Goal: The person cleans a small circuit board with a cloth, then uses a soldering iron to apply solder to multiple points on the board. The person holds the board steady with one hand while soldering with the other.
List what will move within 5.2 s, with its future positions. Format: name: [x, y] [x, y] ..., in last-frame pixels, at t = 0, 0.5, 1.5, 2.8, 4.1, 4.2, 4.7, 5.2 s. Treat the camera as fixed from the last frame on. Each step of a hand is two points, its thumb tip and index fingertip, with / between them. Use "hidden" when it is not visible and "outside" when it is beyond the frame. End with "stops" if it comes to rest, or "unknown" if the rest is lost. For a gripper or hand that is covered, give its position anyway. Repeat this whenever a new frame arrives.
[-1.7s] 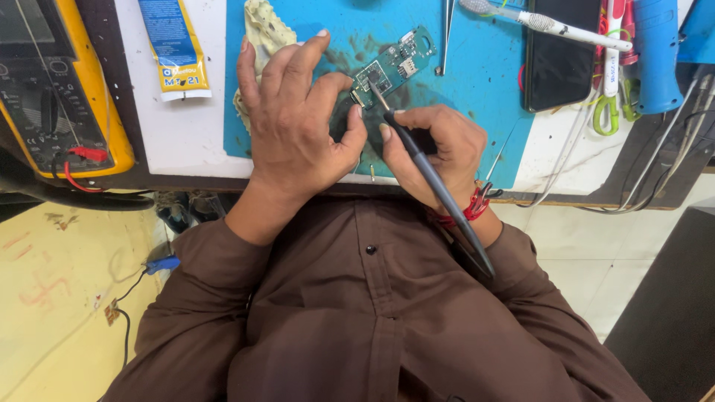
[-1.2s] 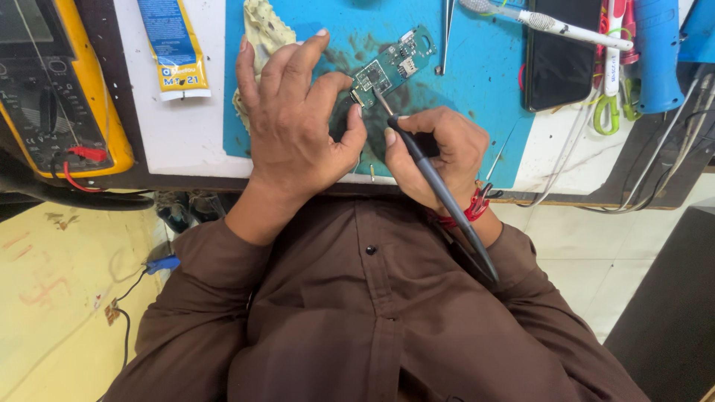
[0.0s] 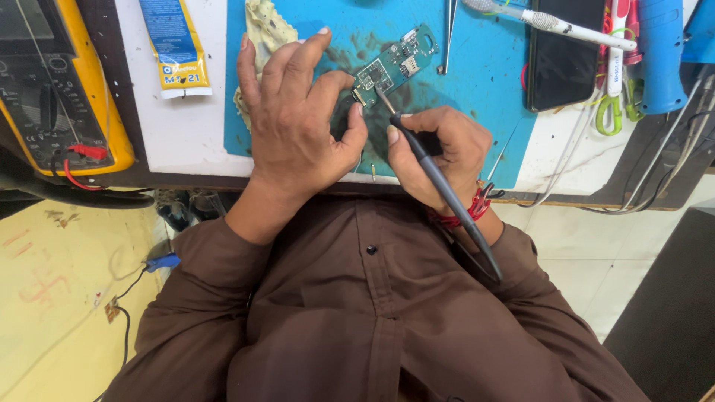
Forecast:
right hand: [392, 131]/[408, 123] [388, 136]/[401, 125] [383, 132]/[396, 120] [379, 125]/[396, 110] stops

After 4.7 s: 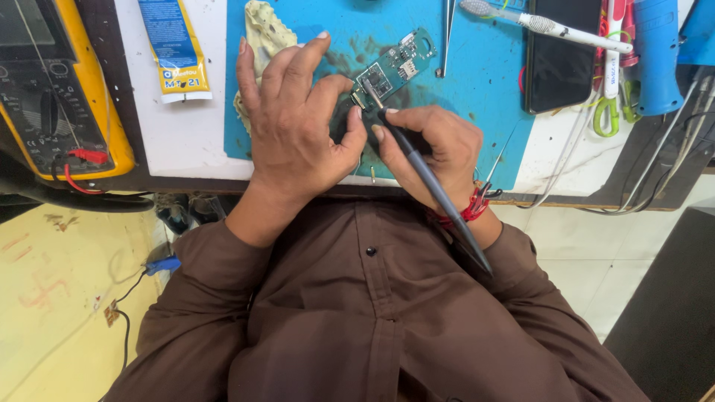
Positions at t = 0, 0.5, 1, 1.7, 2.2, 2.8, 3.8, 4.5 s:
grey soldering iron: [416, 159] [417, 158] [432, 145] [429, 128] [454, 144] [442, 159] stops
small green circuit board: [391, 68] [390, 68] [372, 64] [355, 78] [355, 86] [358, 85] hidden [359, 84]
left hand: [352, 113]/[339, 92] [351, 112]/[339, 91] [366, 137]/[362, 119] [345, 111]/[342, 57] [354, 105]/[340, 66] [353, 111]/[341, 80] unknown
right hand: [382, 129]/[396, 115] [382, 128]/[396, 115] [404, 109]/[418, 81] [411, 99]/[423, 69] [423, 113]/[439, 93] [411, 132]/[426, 121] stops

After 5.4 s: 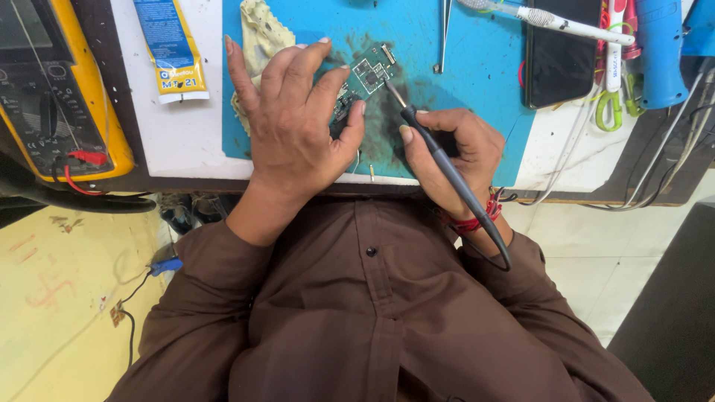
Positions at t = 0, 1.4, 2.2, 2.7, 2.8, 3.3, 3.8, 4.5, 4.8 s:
right hand: [408, 129]/[423, 118] [411, 125]/[426, 117] [407, 123]/[422, 110] stops

